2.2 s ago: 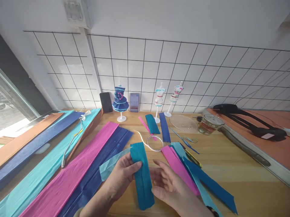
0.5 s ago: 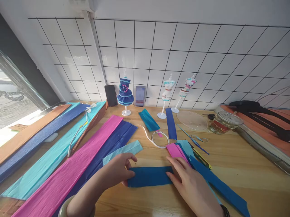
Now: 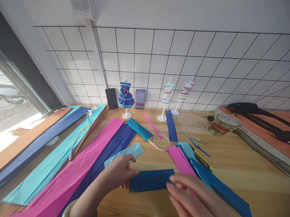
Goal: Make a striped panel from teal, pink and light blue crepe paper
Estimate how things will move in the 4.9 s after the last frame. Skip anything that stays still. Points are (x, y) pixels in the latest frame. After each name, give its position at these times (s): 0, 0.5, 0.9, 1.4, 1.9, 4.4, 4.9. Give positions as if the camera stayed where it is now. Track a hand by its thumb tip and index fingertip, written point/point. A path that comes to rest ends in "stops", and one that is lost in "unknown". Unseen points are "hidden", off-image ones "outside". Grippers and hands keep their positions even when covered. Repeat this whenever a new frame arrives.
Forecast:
wide teal crepe paper rectangle: (152, 180) (158, 204) (158, 204) (158, 204) (158, 204) (157, 200) (158, 198)
roll of white double-sided tape: (161, 142) (161, 142) (157, 138) (181, 146) (197, 163) hidden outside
short teal crepe paper strip: (140, 130) (140, 130) (140, 130) (146, 142) (154, 155) (114, 153) (114, 153)
short pink crepe paper strip: (180, 163) (180, 163) (180, 163) (178, 173) (174, 172) stops
short pink crepe paper strip: (186, 162) (186, 162) (186, 162) (190, 176) stops
left hand: (137, 171)/(137, 163) (138, 159)/(137, 163) (137, 158)/(139, 160) (139, 157)/(143, 154) (139, 154)/(149, 155) outside outside
right hand: (171, 198)/(161, 184) (155, 158)/(149, 155) (156, 143)/(158, 147) (176, 139)/(180, 149) (186, 149)/(193, 159) unknown

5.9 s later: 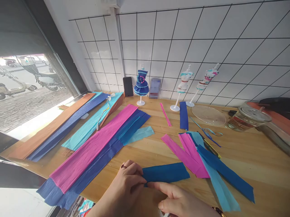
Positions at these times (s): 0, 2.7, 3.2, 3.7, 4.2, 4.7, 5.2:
length of white double-sided tape: hidden hidden (168, 195) (166, 192) (168, 186) (166, 183) (166, 183)
long light blue crepe paper strip: (216, 178) (216, 178) (216, 178) (216, 178) (216, 178) (210, 164) (209, 165)

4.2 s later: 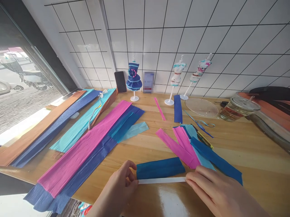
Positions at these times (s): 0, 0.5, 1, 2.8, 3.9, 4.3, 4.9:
wide teal crepe paper rectangle: (160, 168) (160, 168) (160, 168) (160, 167) (160, 167) (163, 165) (172, 160)
length of white double-sided tape: (162, 180) (161, 177) (160, 177) (162, 175) (160, 174) (163, 173) (179, 170)
long dark teal crepe paper strip: (217, 159) (217, 158) (216, 157) (215, 153) stops
long light blue crepe paper strip: (202, 157) (202, 156) (202, 156) (207, 146) (228, 151) stops
left hand: (136, 182)/(137, 173) (135, 179)/(137, 172) (134, 179)/(138, 172) (134, 180)/(138, 179) (136, 179)/(137, 181) (151, 162)/(154, 166) (163, 167)/(171, 172)
right hand: (198, 185)/(186, 183) (202, 182)/(186, 181) (203, 183)/(193, 189) (208, 174)/(198, 177) (208, 179)/(196, 175) (205, 182)/(195, 174) (202, 180)/(193, 170)

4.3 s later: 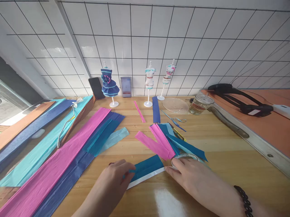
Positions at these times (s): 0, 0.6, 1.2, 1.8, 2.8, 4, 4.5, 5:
wide teal crepe paper rectangle: (143, 170) (153, 162) (153, 162) (153, 163) (141, 170) stops
roll of white double-sided tape: (185, 160) (185, 159) (185, 158) (183, 157) (184, 158) (185, 162) (186, 168) (185, 171)
length of white double-sided tape: (144, 178) (159, 170) (159, 170) (162, 168) (144, 177) stops
left hand: (130, 171)/(135, 173) (145, 171)/(153, 174) (147, 168)/(151, 176) (149, 176)/(156, 174) (109, 200)/(120, 190) unknown
right hand: (181, 176)/(172, 171) (179, 174)/(170, 168) (179, 173)/(168, 165) (176, 172)/(171, 168) (180, 173)/(168, 167) (184, 178)/(167, 165) (171, 191)/(162, 178) (147, 193)/(139, 196)

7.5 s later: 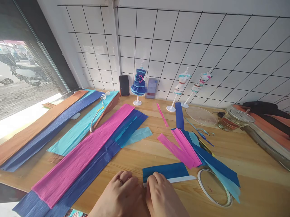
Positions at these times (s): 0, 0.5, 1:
right hand: (156, 188)/(148, 191) (154, 191)/(146, 191) (159, 182)/(155, 190)

